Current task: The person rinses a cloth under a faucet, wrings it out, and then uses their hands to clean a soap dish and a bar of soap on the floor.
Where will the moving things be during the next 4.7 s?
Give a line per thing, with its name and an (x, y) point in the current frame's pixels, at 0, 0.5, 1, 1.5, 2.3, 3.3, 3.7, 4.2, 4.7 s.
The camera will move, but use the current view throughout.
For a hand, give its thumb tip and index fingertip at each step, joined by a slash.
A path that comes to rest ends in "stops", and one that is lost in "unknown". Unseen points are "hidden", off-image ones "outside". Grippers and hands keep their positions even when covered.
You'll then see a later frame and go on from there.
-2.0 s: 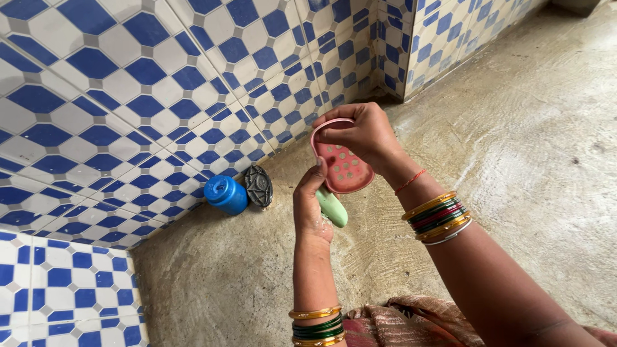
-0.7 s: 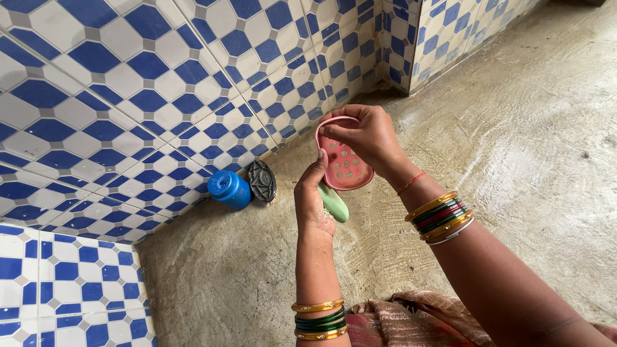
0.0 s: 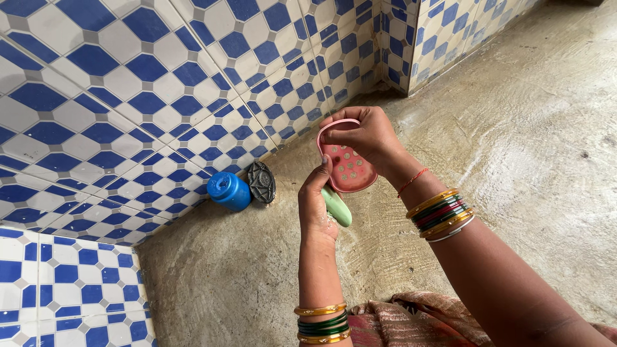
pink perforated soap dish: (347, 158) (346, 158) (347, 159) (342, 158) (341, 155) (331, 151) (334, 150) (339, 148) (340, 148)
left hand: (324, 157)/(334, 159) (323, 157)/(333, 160) (324, 156)/(334, 158) (318, 158)/(328, 157) (319, 160)/(328, 156) (310, 159)/(317, 155) (316, 156)/(322, 154) (321, 154)/(325, 152) (325, 153)/(329, 151)
right hand: (325, 137)/(324, 127) (326, 139)/(322, 127) (327, 136)/(326, 128) (325, 150)/(322, 128) (327, 160)/(320, 122) (329, 138)/(320, 130) (336, 128)/(326, 128) (342, 117)/(335, 124) (339, 119)/(335, 123)

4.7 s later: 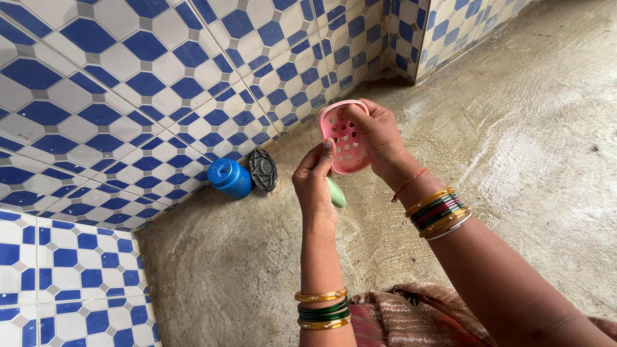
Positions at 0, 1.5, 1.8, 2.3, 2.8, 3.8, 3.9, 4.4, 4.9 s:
pink perforated soap dish: (345, 138) (340, 130) (342, 132) (340, 132) (333, 128) (340, 124) (340, 125) (341, 127) (295, 135)
green bar of soap: (335, 192) (340, 189) (342, 191) (340, 191) (334, 188) (338, 185) (339, 186) (339, 188) (320, 187)
left hand: (329, 142)/(333, 140) (328, 141)/(332, 138) (330, 142)/(334, 139) (327, 143)/(332, 140) (318, 139)/(326, 138) (328, 136)/(332, 132) (328, 136)/(331, 132) (330, 139)/(333, 136) (280, 151)/(296, 150)
right hand: (345, 108)/(341, 112) (353, 102)/(340, 107) (353, 102)/(341, 109) (341, 115)/(332, 110) (342, 118)/(331, 115) (343, 119)/(340, 115) (342, 120)/(339, 117) (333, 127)/(334, 115) (342, 119)/(350, 112)

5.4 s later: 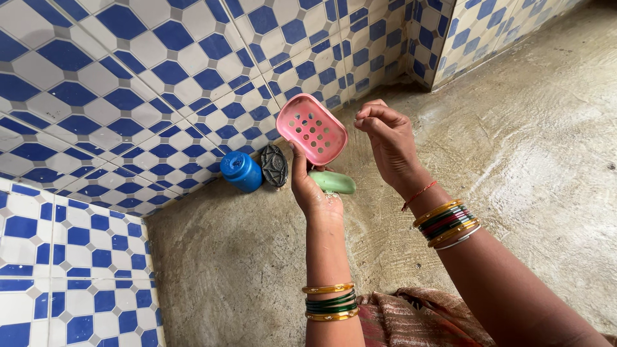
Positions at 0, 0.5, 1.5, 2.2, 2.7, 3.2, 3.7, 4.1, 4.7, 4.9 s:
pink perforated soap dish: (311, 129) (297, 125) (230, 142) (224, 143) (281, 116) (272, 116) (278, 115) (337, 130) (349, 153) (338, 166)
green bar of soap: (332, 182) (321, 176) (291, 164) (284, 165) (314, 165) (356, 141) (367, 145) (367, 127) (348, 155) (340, 169)
left hand: (291, 144)/(308, 143) (274, 143)/(295, 138) (220, 168)/(263, 161) (211, 173)/(249, 161) (256, 144)/(280, 133) (252, 147)/(269, 127) (260, 143)/(276, 128) (327, 139)/(331, 138) (340, 161)/(351, 161) (325, 172)/(335, 171)
right hand: (361, 123)/(361, 121) (341, 138)/(337, 144) (313, 184)/(304, 189) (330, 164)/(336, 183) (321, 155)/(321, 160) (347, 132)/(345, 118) (374, 94)/(356, 131) (382, 86)/(358, 104) (356, 139)/(346, 126) (350, 159)/(351, 153)

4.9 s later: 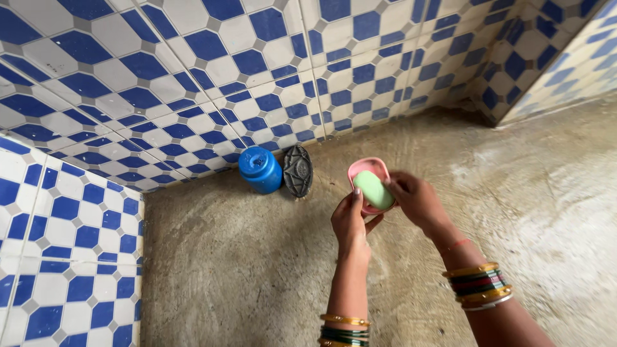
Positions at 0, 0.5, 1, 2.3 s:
pink perforated soap dish: (371, 185) (314, 165) (300, 165) (324, 172)
green bar of soap: (373, 190) (310, 168) (296, 167) (321, 173)
left hand: (356, 189)/(366, 189) (311, 199)/(304, 188) (303, 195)/(287, 190) (309, 199)/(298, 196)
right hand: (387, 181)/(389, 174) (329, 169)/(331, 161) (318, 184)/(319, 169) (342, 179)/(348, 168)

